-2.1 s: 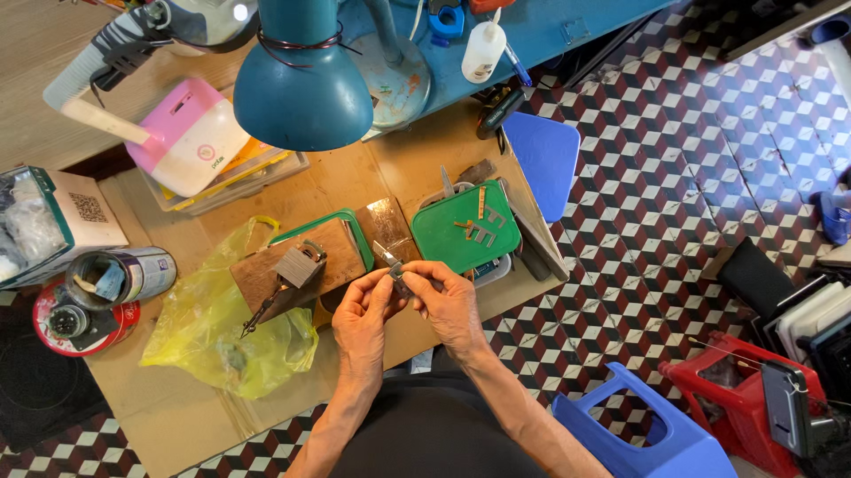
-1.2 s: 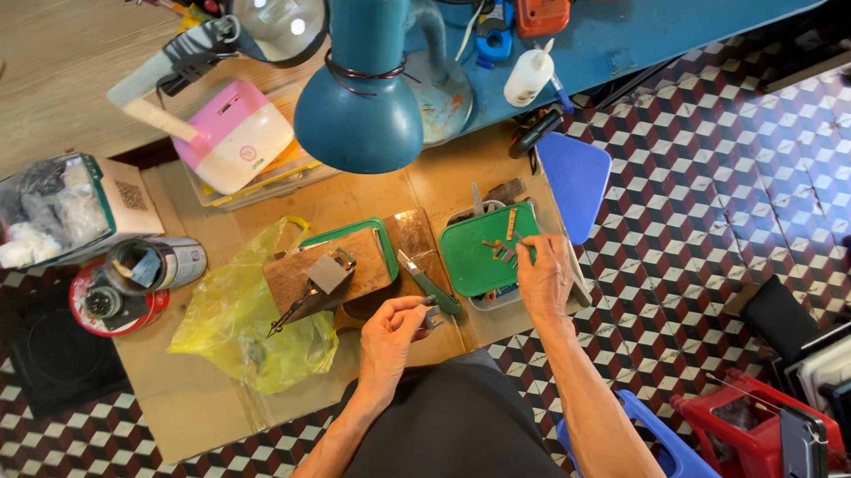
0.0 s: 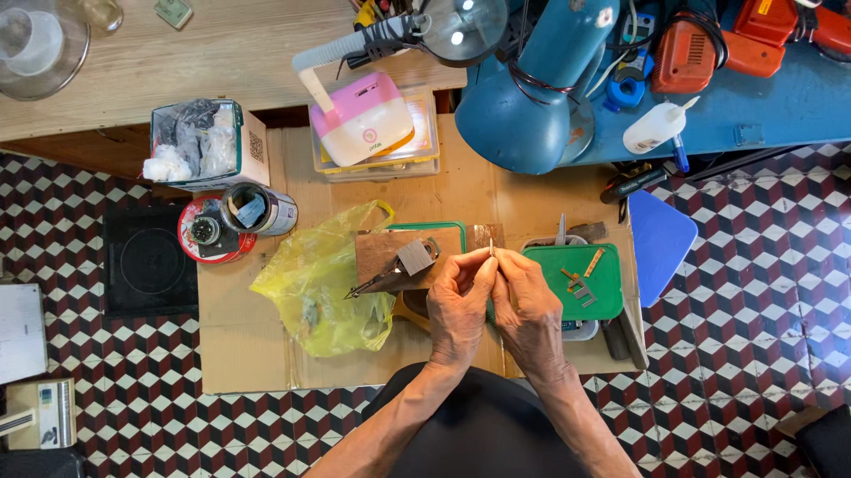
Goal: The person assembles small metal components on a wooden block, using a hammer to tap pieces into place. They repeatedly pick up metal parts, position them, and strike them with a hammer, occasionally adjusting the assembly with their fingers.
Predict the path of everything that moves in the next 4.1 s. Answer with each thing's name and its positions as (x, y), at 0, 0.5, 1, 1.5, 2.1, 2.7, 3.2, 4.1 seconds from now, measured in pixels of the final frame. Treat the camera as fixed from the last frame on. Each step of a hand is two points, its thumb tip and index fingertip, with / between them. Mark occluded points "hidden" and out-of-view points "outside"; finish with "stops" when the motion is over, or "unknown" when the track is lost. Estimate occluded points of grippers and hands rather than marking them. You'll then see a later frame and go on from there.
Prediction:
E-shaped metal plate: (489, 250) (499, 237) (501, 236) (501, 242) (492, 247) (490, 251) (507, 294) (549, 297)
E-shaped metal plate: (493, 250) (505, 241) (503, 236) (501, 241) (493, 245) (491, 250) (509, 293) (551, 296)
left hand: (489, 264)/(489, 255) (481, 239)/(496, 225) (491, 244)/(501, 225) (502, 262)/(500, 227) (491, 260)/(492, 229) (476, 248)/(492, 231) (500, 292)/(512, 277) (422, 252)/(418, 223)
right hand: (496, 272)/(498, 251) (510, 256)/(515, 243) (512, 256)/(511, 236) (511, 262)/(510, 242) (503, 270)/(499, 248) (503, 261)/(505, 242) (521, 290)/(516, 282) (556, 294)/(552, 294)

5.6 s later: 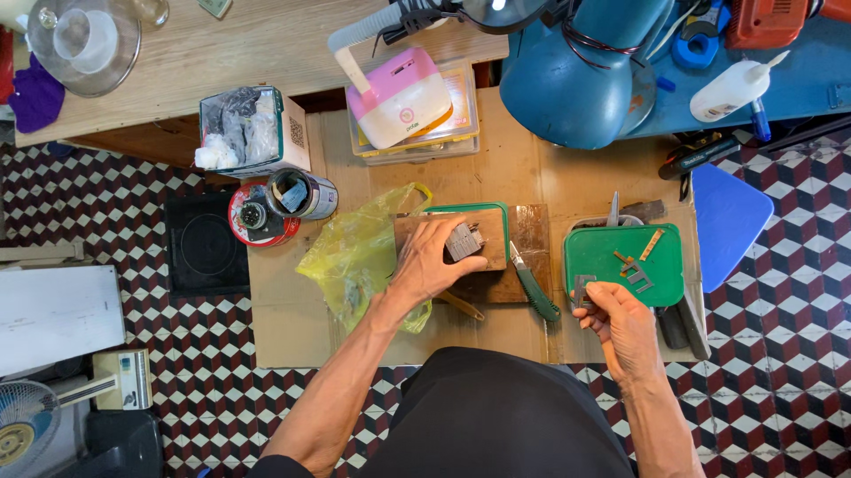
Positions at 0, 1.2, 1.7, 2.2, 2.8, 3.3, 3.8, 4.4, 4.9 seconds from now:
small transformer with wires: (461, 243) (441, 246) stops
E-shaped metal plate: (584, 291) (598, 303) (584, 309) (573, 302) (585, 310) (587, 295) (601, 277) (607, 282) (607, 282)
E-shaped metal plate: (584, 291) (593, 303) (580, 308) (600, 309) (603, 307) (636, 325) (642, 299) (522, 331) (429, 339)
left hand: (476, 264)/(460, 219) (464, 263)/(446, 219) (564, 297)/(573, 296) (555, 289)/(561, 293) (560, 291)/(573, 296) (566, 281)/(569, 282) (577, 274)/(575, 260) (523, 310)/(532, 317) (426, 323)/(433, 324)
right hand: (596, 288)/(587, 290) (611, 309)/(599, 306) (599, 309)/(581, 300) (629, 311)/(599, 299) (612, 308)/(599, 304) (643, 327)/(631, 320) (648, 298)/(648, 293) (571, 320)/(570, 317) (626, 290)/(641, 288)

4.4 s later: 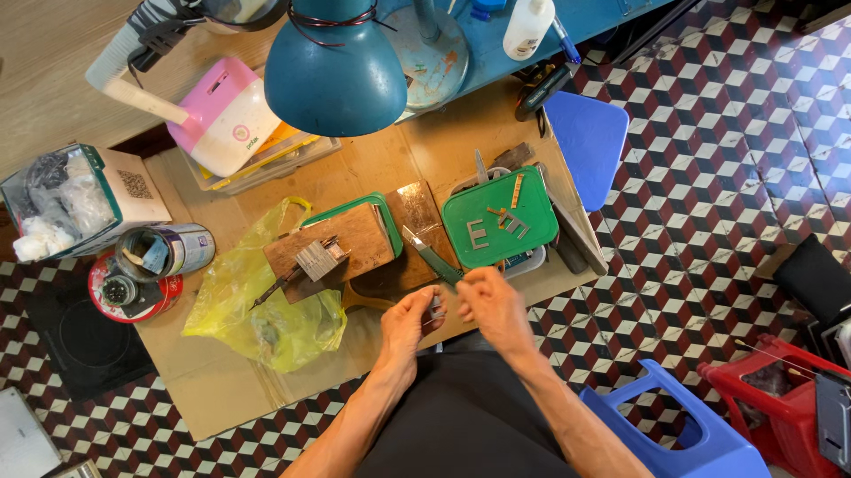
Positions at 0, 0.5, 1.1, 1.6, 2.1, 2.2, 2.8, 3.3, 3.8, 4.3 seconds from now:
E-shaped metal plate: (477, 235) (477, 235) (477, 235) (477, 235) (477, 235) (477, 235) (488, 236) (497, 237) (496, 215) (496, 195)
E-shaped metal plate: (433, 309) (355, 350) (373, 354) (378, 359) (390, 363) (395, 360) (421, 361) (459, 258) (468, 258) (470, 233)
E-shaped metal plate: (515, 226) (510, 224) (501, 262) (523, 243) (521, 214) (521, 213) (528, 209) stops
left hand: (426, 290)/(440, 292) (345, 337)/(356, 334) (363, 343)/(375, 335) (369, 348)/(383, 341) (380, 350)/(389, 341) (386, 349)/(395, 340) (410, 350)/(408, 340) (452, 246)/(450, 244) (456, 246)/(452, 246) (460, 227)/(459, 227)
right hand: (467, 283)/(468, 280) (509, 236)/(521, 229) (512, 281)/(513, 273) (526, 258)/(527, 256) (539, 213)/(533, 215) (536, 211)/(531, 211) (474, 250)/(473, 234) (497, 252)/(492, 229) (507, 227)/(493, 201) (504, 189)/(490, 183)

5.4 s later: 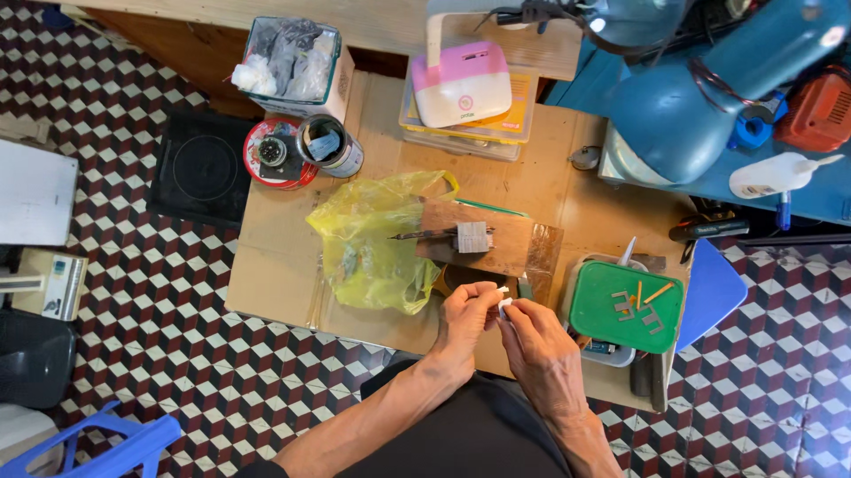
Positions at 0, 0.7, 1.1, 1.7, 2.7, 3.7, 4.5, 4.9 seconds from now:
E-shaped metal plate: (504, 303) (517, 300) (523, 292) (520, 288) (521, 290) (513, 286) (538, 270) (517, 244)
left hand: (498, 291)/(496, 291) (511, 315)/(502, 277) (511, 305)/(513, 278) (505, 300)/(506, 281) (506, 302)/(511, 278) (513, 298)/(516, 260) (502, 286)/(502, 242) (480, 261)/(479, 206)
right hand: (504, 326)/(510, 306) (536, 299)/(531, 296) (547, 288)/(536, 290) (540, 297)/(530, 278) (537, 300)/(535, 280) (521, 306)/(528, 295) (542, 289)/(542, 287) (526, 252)/(521, 254)

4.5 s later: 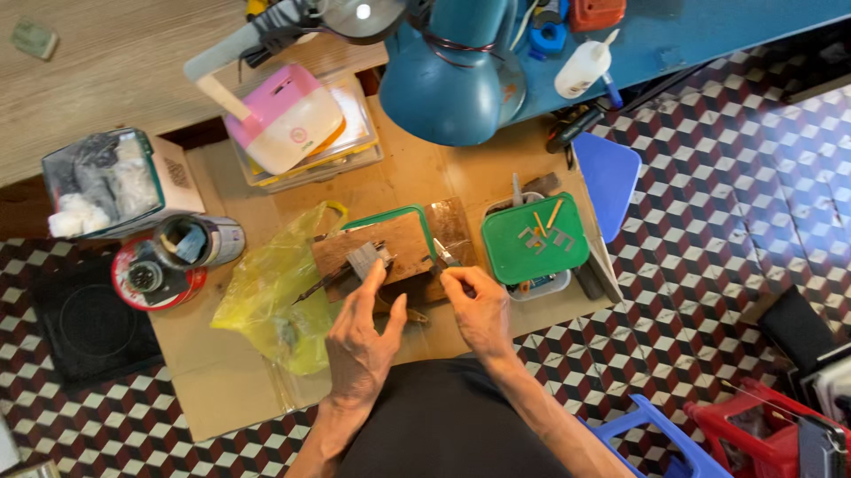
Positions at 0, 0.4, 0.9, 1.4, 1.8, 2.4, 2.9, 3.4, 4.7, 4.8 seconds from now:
small transformer with wires: (366, 260) (368, 260) (379, 267) (387, 273) (380, 266) (376, 266) (381, 266) stops
E-shaped metal plate: (432, 262) (408, 244) (410, 247) (399, 260) (388, 251) stops
left hand: (402, 300)/(376, 263) (380, 281)/(350, 234) (390, 284)/(363, 250) (395, 287)/(375, 254) (389, 275)/(368, 245) (379, 279)/(363, 243) (373, 247)/(375, 241) stops
right hand: (444, 277)/(445, 274) (419, 248)/(418, 251) (425, 258)/(424, 256) (415, 269)/(414, 265) (403, 263)/(402, 258) (398, 265)/(399, 255) stops

